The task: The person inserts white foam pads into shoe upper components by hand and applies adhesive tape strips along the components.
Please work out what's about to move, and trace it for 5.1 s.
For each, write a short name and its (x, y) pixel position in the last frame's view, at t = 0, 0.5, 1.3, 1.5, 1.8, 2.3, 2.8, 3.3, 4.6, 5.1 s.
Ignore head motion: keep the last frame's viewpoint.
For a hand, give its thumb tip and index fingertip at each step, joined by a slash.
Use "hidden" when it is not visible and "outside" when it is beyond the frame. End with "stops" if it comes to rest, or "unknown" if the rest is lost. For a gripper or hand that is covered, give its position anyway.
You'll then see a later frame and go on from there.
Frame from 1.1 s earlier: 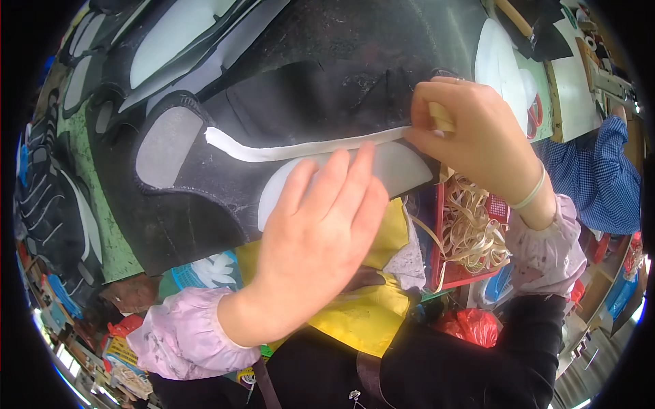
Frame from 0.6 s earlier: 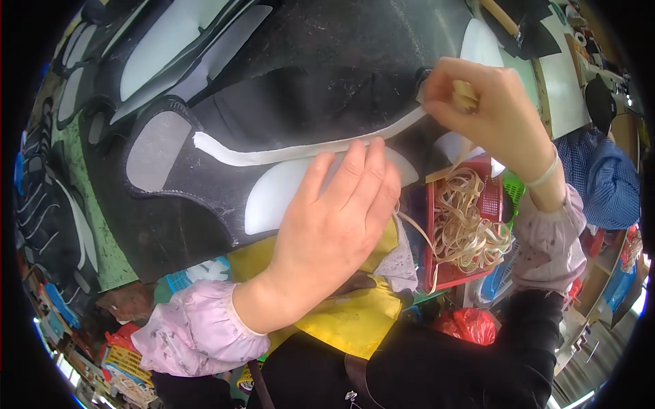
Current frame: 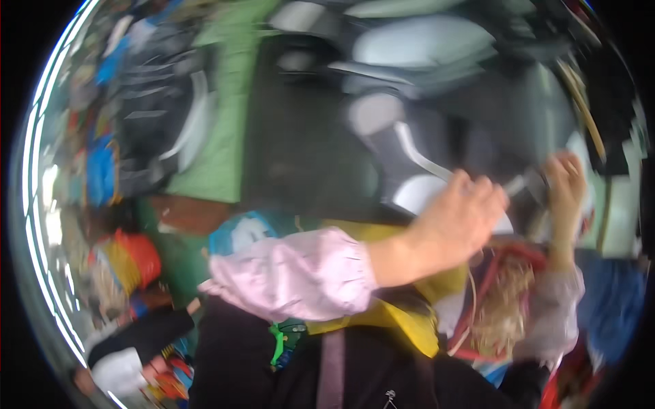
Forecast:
black shoe upper with white pad: (440, 169) (170, 119) stops
black shoe upper with white pad: (420, 36) (420, 36) (466, 201) (473, 200) (467, 204) (462, 215) (457, 211) (435, 187) (424, 178) (418, 182)
white adhesive tape strip: (520, 184) (533, 194) (438, 216) (416, 195) (418, 188) (441, 210) (454, 204) (438, 197) (468, 200) (493, 203)
small yellowish thread snips: (561, 191) (570, 197) (495, 228) (459, 211) (456, 204) (513, 239) (508, 218) hidden (508, 204) (537, 205)
left hand: (474, 221)/(490, 194) (214, 97)/(197, 65) (404, 259)/(429, 229) (381, 233)/(400, 213) (382, 233)/(405, 203) (378, 223)/(413, 190) (373, 219)/(423, 199) (402, 245)/(435, 216) (419, 243)/(455, 218) (438, 238)/(480, 210)
right hand: (546, 165)/(549, 161) (551, 175)/(546, 151) (451, 232)/(459, 230) (428, 208)/(435, 214) (428, 200)/(435, 207) (484, 236)/(502, 234) (483, 215)/(495, 215) (474, 211)/(485, 210) (486, 207)/(497, 202) (515, 206)/(520, 196)

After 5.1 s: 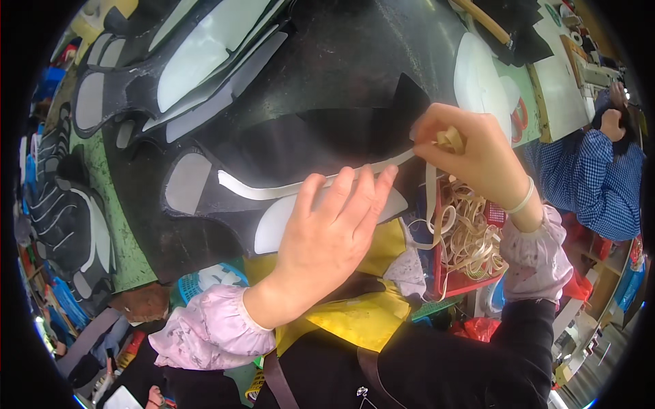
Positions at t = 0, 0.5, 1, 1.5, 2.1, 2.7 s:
black shoe upper with white pad: (302, 179) (298, 173) (179, 248) (79, 226) stops
black shoe upper with white pad: (194, 51) (194, 51) (194, 51) (194, 51) (251, 16) (320, 147)
white adhesive tape strip: (394, 161) (401, 150) (467, 128) (482, 137) (439, 154) (389, 275)
small yellowish thread snips: (449, 139) (439, 136) (476, 127) (511, 121) (474, 141) (451, 243)
left hand: (353, 223)/(381, 176) (357, 208)/(382, 164) (244, 239)/(228, 192) (105, 137)/(80, 126) (214, 16)/(218, 7) (305, 218)/(321, 184)
right hand: (422, 152)/(424, 138) (417, 140)/(422, 127) (484, 84)/(479, 74) (472, 115)/(464, 83) (441, 156)/(442, 163) (402, 290)/(406, 260)

